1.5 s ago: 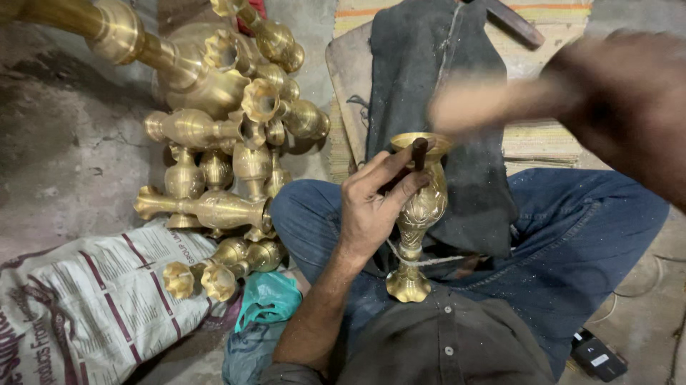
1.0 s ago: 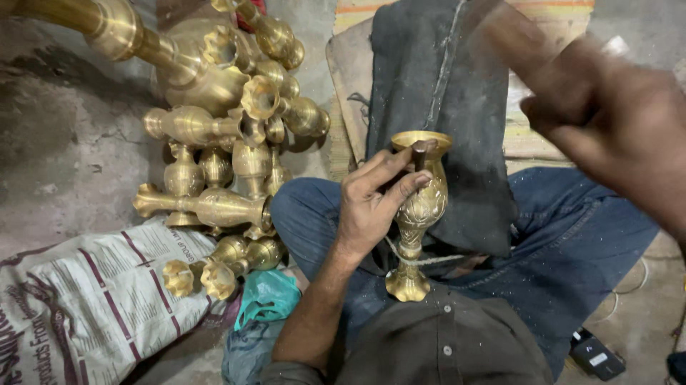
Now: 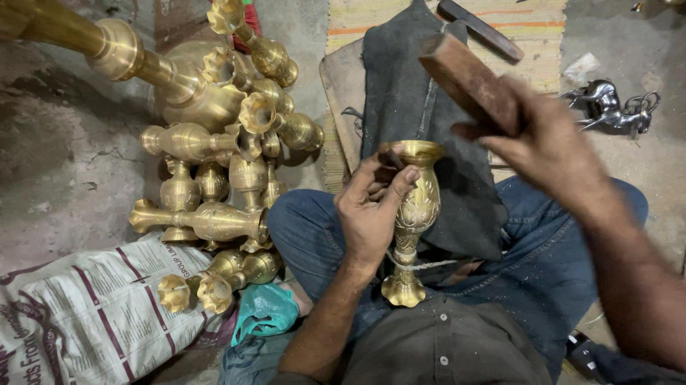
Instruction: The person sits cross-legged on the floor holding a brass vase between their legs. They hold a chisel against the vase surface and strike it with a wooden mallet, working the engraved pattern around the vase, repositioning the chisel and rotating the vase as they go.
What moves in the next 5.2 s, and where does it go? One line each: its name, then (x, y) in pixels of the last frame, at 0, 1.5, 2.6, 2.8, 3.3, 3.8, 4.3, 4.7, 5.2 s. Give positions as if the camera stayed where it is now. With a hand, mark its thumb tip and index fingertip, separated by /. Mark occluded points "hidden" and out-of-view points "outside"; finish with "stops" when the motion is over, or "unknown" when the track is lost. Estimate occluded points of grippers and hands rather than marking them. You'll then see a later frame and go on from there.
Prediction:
small metal chisel: (392, 160) (398, 162) (404, 155) (405, 155) (407, 156) (410, 161) (409, 161) (409, 166) (380, 168)
wooden block mallet: (477, 91) (467, 104) (469, 92) (479, 98) (499, 71) (482, 122) (488, 116) (478, 123) (459, 137)
left hand: (411, 174)/(397, 153) (414, 180)/(397, 154) (418, 174)/(405, 145) (418, 175)/(405, 151) (421, 176)/(408, 154) (423, 179)/(409, 157) (422, 179)/(407, 155) (423, 183)/(415, 159) (393, 173)/(386, 151)
right hand: (472, 142)/(486, 108) (502, 119)/(505, 78) (516, 112)/(518, 77) (520, 103)/(530, 76) (514, 119)/(512, 79) (525, 120)/(528, 95) (524, 120)/(532, 87) (520, 123)/(524, 101) (430, 157)/(434, 146)

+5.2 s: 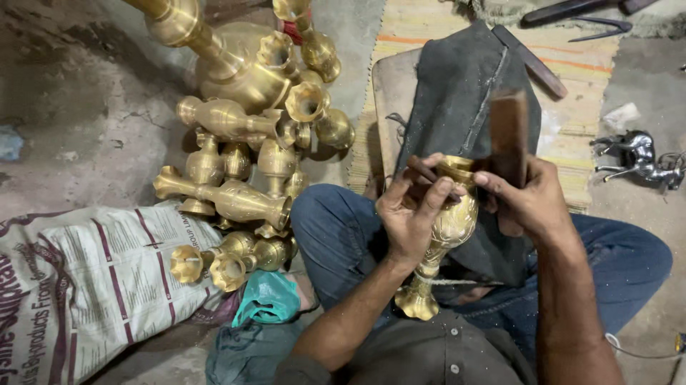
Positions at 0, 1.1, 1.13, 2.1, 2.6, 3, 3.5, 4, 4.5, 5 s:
small metal chisel: (431, 176) (483, 165) (490, 170) (500, 174) (502, 171) stops
wooden block mallet: (509, 160) (552, 145) (557, 145) (658, 144) (662, 143) (579, 175) (574, 175) (633, 175) (675, 172) (684, 173)
left hand: (444, 184)/(440, 161) (476, 188)/(483, 155) (479, 191)/(488, 158) (484, 194)/(499, 162) (485, 194)/(498, 162) (493, 193)/(503, 162) (489, 190)/(501, 161) stops
right hand: (476, 175)/(480, 165) (514, 168)/(526, 143) (518, 170)/(533, 145) (591, 170)/(618, 166) (599, 185)/(627, 176) (602, 196)/(613, 177) (591, 198)/(613, 183) (587, 195)/(609, 183) (600, 189)/(616, 192) (611, 177)/(625, 173)

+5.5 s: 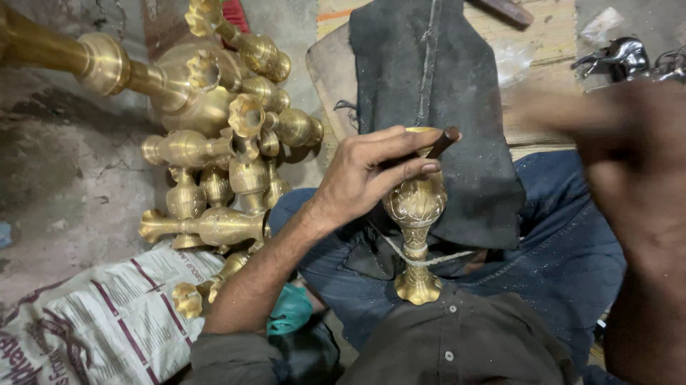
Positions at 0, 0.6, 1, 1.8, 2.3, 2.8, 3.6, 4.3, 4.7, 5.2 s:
engraved brass vase: (416, 212) (415, 212) (415, 213) (415, 211) (415, 211) (415, 211) (408, 169) (414, 162) (414, 168) (414, 168)
small metal chisel: (441, 145) (439, 146) (437, 146) (434, 144) (366, 149) (372, 303) hidden hidden hidden (375, 189)
wooden block mallet: (579, 115) (624, 116) (544, 127) (539, 123) (573, 91) (511, 188) (455, 125) (535, 205) (529, 218) (547, 202)
grey rope loop: (420, 263) (420, 263) (420, 263) (420, 263) (420, 263) (420, 263) (420, 263) (431, 248) (434, 248) (442, 249)
left hand: (424, 169)/(435, 134) (423, 170)/(434, 133) (420, 167)/(431, 131) (416, 166)/(429, 131) (386, 155)/(392, 142) (387, 291)/(381, 275) (395, 272)/(407, 265) (418, 275)/(420, 265) (380, 273)/(386, 243) (378, 193)/(374, 156)
right hand: (568, 136)/(584, 139) (575, 132)/(590, 123) (545, 154)/(567, 125) (557, 149)/(572, 129) (525, 144)/(557, 108) (481, 213)/(499, 187) (424, 149)/(448, 92) (501, 215)/(535, 174) (496, 242)/(530, 183) (523, 225)/(544, 193)

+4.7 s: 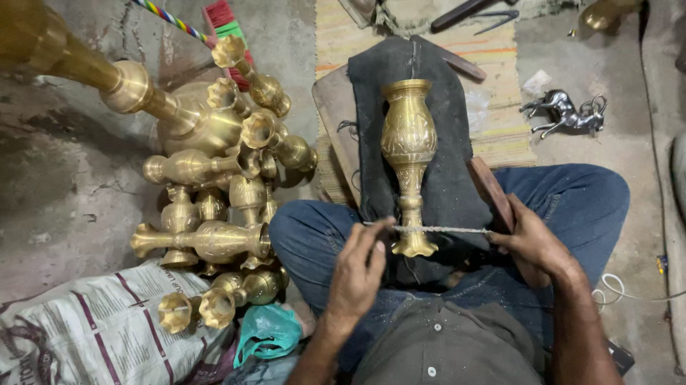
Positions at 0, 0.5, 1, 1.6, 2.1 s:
engraved brass vase: (408, 160) (408, 160) (409, 151) (413, 130) (427, 134)
small metal chisel: hidden (380, 168) (372, 150) (374, 133) (448, 87)
wooden block mallet: (502, 212) (514, 195) (434, 252) (458, 224) (461, 217)
grey rope loop: (427, 229) (435, 222) (431, 199) stops
left hand: (383, 244)/(388, 218) (383, 169)/(378, 142) (381, 154)/(371, 125) (383, 138)/(372, 111) (451, 105)/(449, 73)
right hand: (477, 233)/(499, 184) (498, 214)/(511, 190) (439, 254)/(438, 226) (467, 227)/(463, 203) (469, 234)/(463, 202)

